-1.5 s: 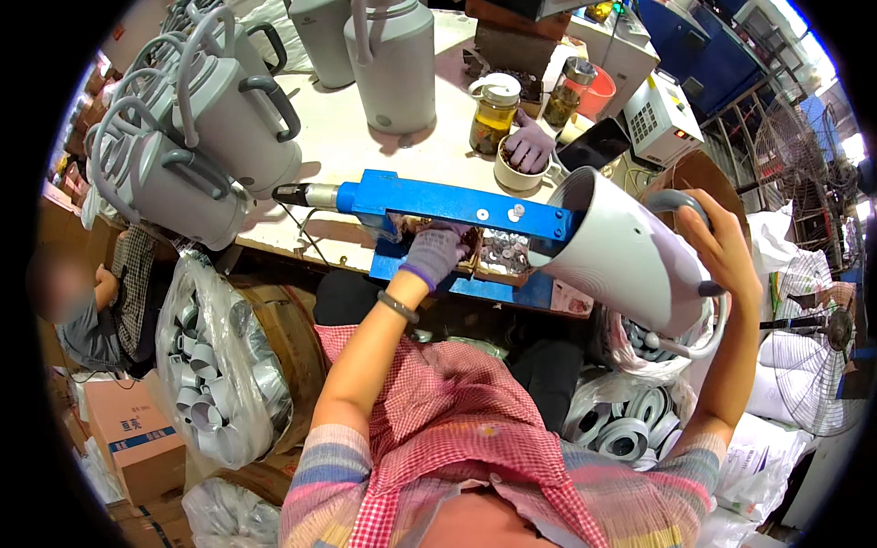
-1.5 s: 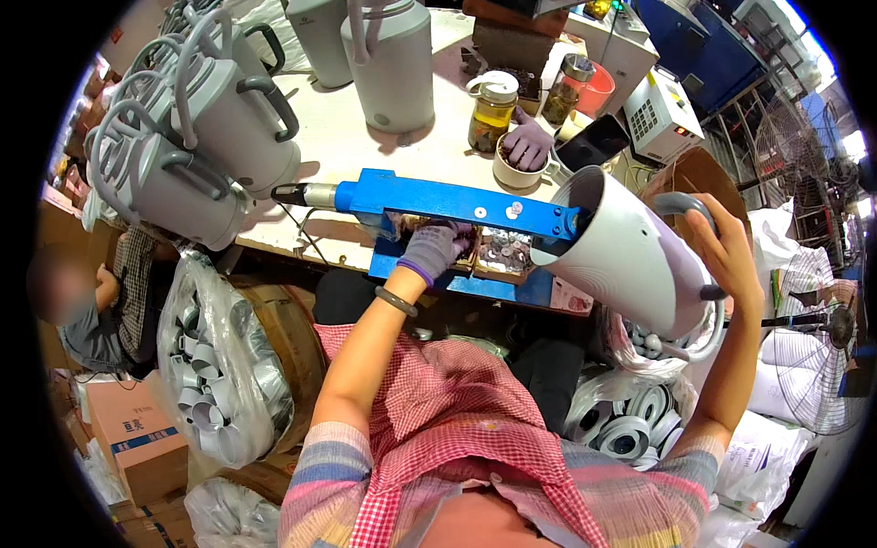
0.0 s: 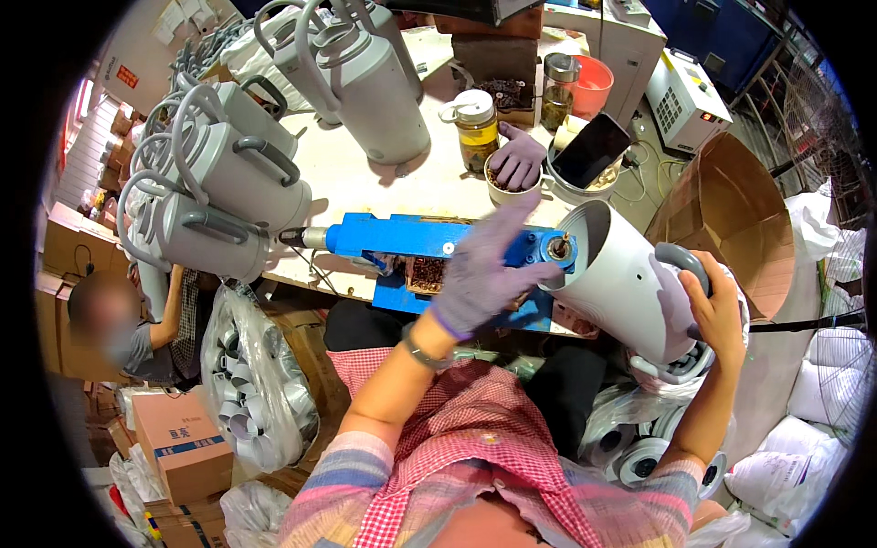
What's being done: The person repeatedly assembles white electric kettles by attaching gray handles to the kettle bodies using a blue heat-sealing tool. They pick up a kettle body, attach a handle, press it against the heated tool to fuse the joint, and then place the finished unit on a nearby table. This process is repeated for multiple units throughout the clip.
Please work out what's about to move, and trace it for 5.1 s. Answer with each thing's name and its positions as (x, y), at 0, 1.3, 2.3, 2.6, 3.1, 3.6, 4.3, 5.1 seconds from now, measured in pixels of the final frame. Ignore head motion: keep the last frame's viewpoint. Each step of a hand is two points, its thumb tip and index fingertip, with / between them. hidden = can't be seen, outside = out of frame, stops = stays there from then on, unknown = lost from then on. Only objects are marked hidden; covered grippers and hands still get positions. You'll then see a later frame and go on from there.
light gray kettle body: (623, 285) (632, 300) (595, 252) (592, 250) (587, 256) (579, 254) (576, 246) (532, 440)
dark gray kettle handle: (689, 267) (695, 291) (621, 198) (612, 200) (600, 234) (601, 238) (597, 228) (596, 354)
left hand: (542, 261)/(533, 216) (519, 252)/(520, 235) (513, 239)/(519, 229) (533, 241)/(537, 259) (537, 240)/(540, 249) (523, 273)/(546, 246) (541, 255)/(540, 243) (466, 369)/(477, 363)
right hand: (683, 273)/(684, 260) (691, 297)/(692, 284) (610, 204)/(619, 193) (595, 206)/(617, 205) (580, 236)/(612, 235) (583, 244)/(618, 239) (576, 218)/(619, 232) (660, 436)/(683, 411)

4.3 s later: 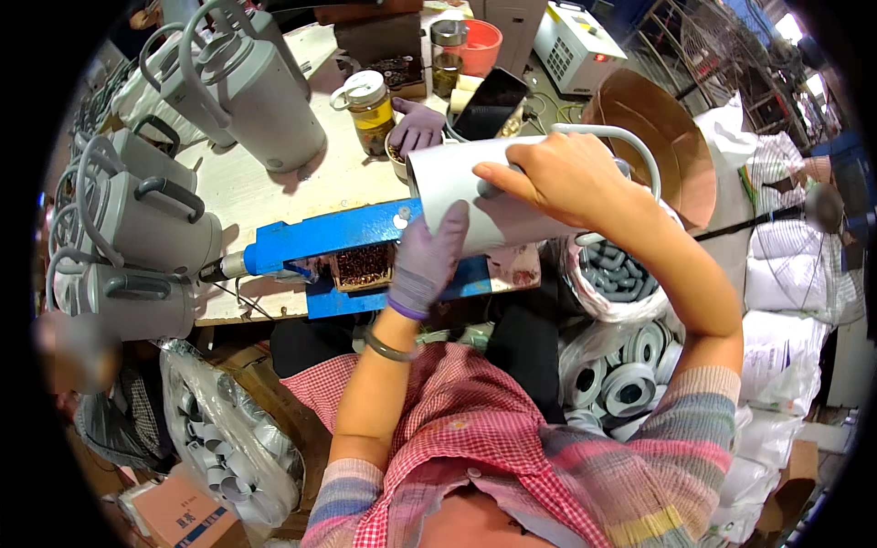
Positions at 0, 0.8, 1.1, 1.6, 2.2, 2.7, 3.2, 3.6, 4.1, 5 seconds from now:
light gray kettle body: (500, 199) (495, 397) (445, 345) (376, 347) (358, 384) (313, 346) (279, 376) (187, 458) (152, 349) (152, 270)
dark gray kettle handle: (518, 175) (542, 301) (445, 252) (307, 265) (244, 275) (210, 280) (164, 324) (145, 409) (113, 298) (131, 234)
round gray kettle base: hidden (641, 343) (629, 376) (511, 273) (481, 285) (446, 244) (420, 216) (279, 419) (226, 352) (216, 293)
left hand: (467, 216)/(462, 206) (424, 354)/(431, 345) (334, 360)/(343, 346) (281, 392)/(283, 365) (264, 416)/(291, 399) (218, 441)/(200, 431) (197, 503)/(177, 478) (129, 490)/(109, 470) (94, 334)/(83, 331) (78, 276)/(64, 276)
right hand: (495, 169)/(540, 175) (632, 363)/(646, 333) (650, 389)/(660, 373) (522, 423)/(550, 334) (470, 467)/(463, 387) (474, 291)/(404, 220) (396, 330)/(371, 295) (237, 360)/(237, 339) (227, 249)/(219, 216) outside

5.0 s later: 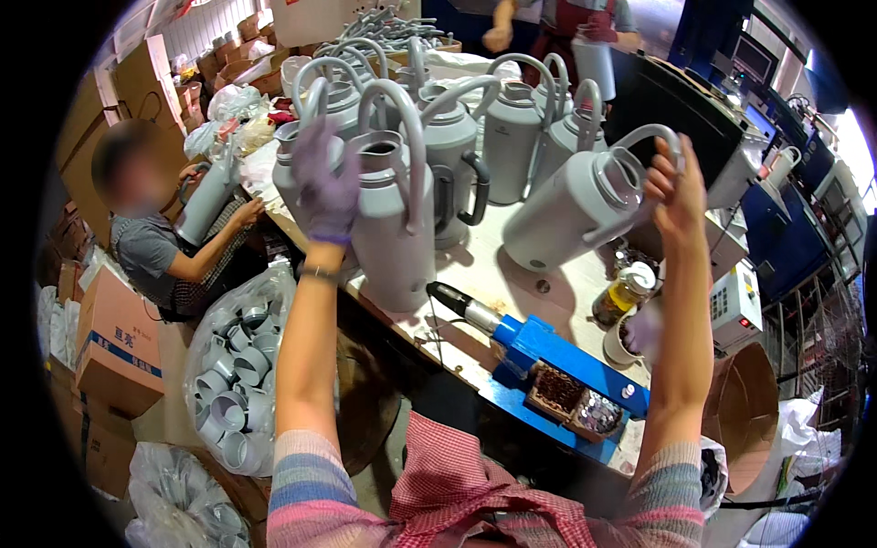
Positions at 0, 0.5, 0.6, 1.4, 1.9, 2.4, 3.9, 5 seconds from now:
light gray kettle body: (573, 212) (582, 384) (582, 390) (693, 491) (686, 488) (659, 481) (669, 480) (620, 414)
left hand: (353, 144)/(337, 121) (490, 384)/(489, 370) (500, 426)/(501, 424) (568, 388)/(562, 374) (559, 396)/(559, 381) (679, 397)/(682, 365) (667, 411)/(674, 398) (596, 396)/(590, 401)
right hand: (684, 137)/(659, 141) (783, 398)/(762, 368) (715, 434)/(715, 408) outside/(718, 534) (708, 546)/(713, 529) (700, 544)/(705, 528) (708, 539)/(711, 523) (718, 455)/(717, 434)

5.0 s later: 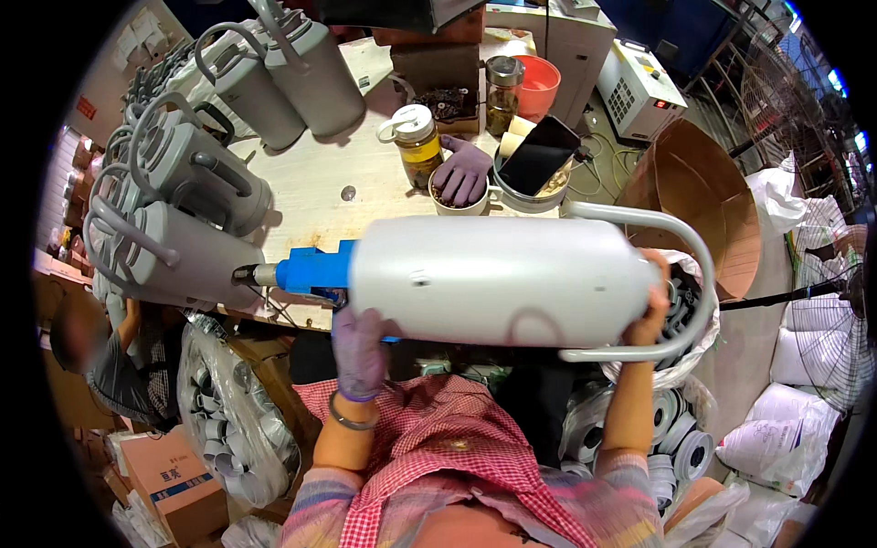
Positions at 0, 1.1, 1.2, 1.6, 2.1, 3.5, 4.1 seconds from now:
light gray kettle body: (496, 281) (431, 268) (423, 266) (422, 270) (423, 257) (417, 271) (405, 274)
dark gray kettle handle: hidden (667, 289) (666, 282) (702, 301) (713, 382) (418, 191) (413, 215)
left hand: (370, 306)/(387, 306) (316, 276)/(319, 262) (309, 278)/(311, 265) (307, 278)/(310, 262) (307, 264)/(313, 251) (352, 273)/(354, 263) (354, 276)/(355, 264)
right hand: (651, 289)/(640, 257) (665, 304)/(680, 298) (654, 290)/(677, 276) (693, 314)/(696, 318) (695, 386)/(709, 384) (439, 198)/(469, 232) (430, 222)/(446, 230)

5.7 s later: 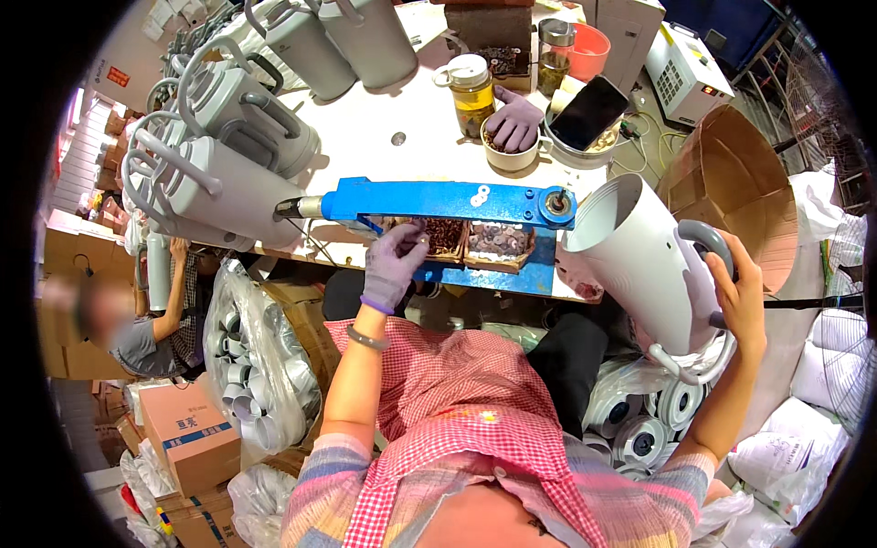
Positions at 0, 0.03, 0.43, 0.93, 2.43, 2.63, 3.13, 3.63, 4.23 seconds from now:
light gray kettle body: (641, 263) (643, 263) (641, 255) (642, 251) (641, 260) (641, 255) (624, 213) (594, 207) (592, 213)
dark gray kettle handle: (713, 244) (714, 247) (705, 243) (702, 238) (697, 247) (700, 244) (662, 165) (613, 151) (602, 179)
left hand: (427, 242)/(426, 234) (431, 245)/(432, 235) (556, 200)/(556, 185) (564, 202)/(563, 187) (540, 204)/(544, 186) (557, 206)/(562, 187) (534, 201)/(539, 161) (523, 193)/(532, 210) (534, 197)/(534, 214)
right hand: (711, 254)/(712, 235) (711, 256)/(712, 236) (699, 253)/(704, 237) (697, 250)/(702, 235) (694, 258)/(699, 246) (695, 253)/(699, 243) (664, 170)/(671, 177) (605, 162)/(627, 159) (582, 177)/(626, 189)

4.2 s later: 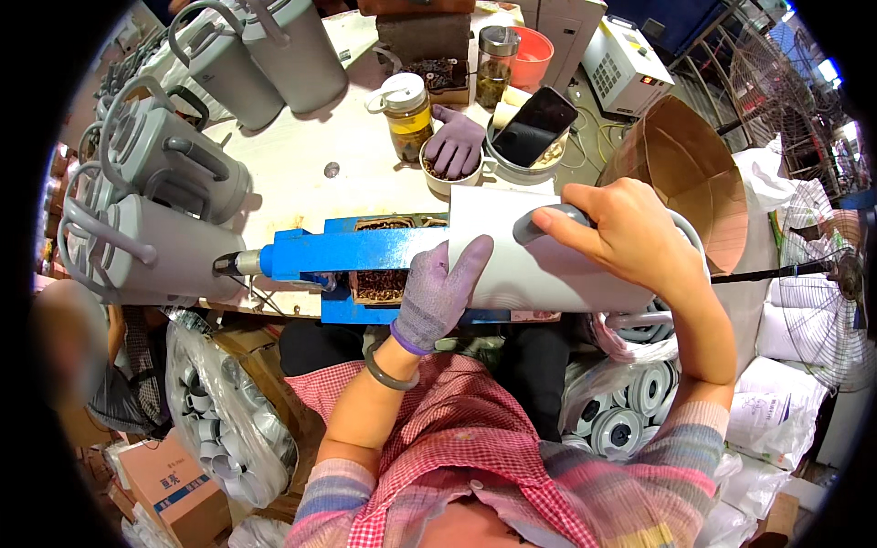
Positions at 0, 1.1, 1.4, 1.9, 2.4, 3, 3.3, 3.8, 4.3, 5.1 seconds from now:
light gray kettle body: (551, 253) (549, 255) (561, 259) (624, 442) (488, 400) (426, 429) (383, 424) (342, 417) (341, 417) (271, 438)
dark gray kettle handle: (562, 219) (563, 222) (575, 216) (686, 351) (513, 296) (421, 342) (365, 338) (272, 326) (287, 333) (190, 368)
round gray kettle base: hidden hidden hidden hidden (655, 389) (575, 442) (540, 412) (483, 408) (488, 417) (353, 379)
left hand: (487, 241)/(486, 252) (495, 241)/(501, 245) (488, 280)/(483, 238) (546, 387)/(559, 372) (371, 369)/(381, 347) (294, 394)/(315, 371) (282, 415)/(287, 389) (234, 423)/(252, 393) (234, 422)/(240, 398) (225, 454)/(206, 441)
right hand: (543, 224)/(586, 225) (539, 231)/(583, 221) (565, 213)/(587, 221) (658, 356)/(645, 331) (646, 392)/(661, 389) (545, 501)/(588, 453) (525, 480)/(551, 416) (480, 475)/(505, 411) (478, 504)/(489, 421) (428, 464)/(370, 375)

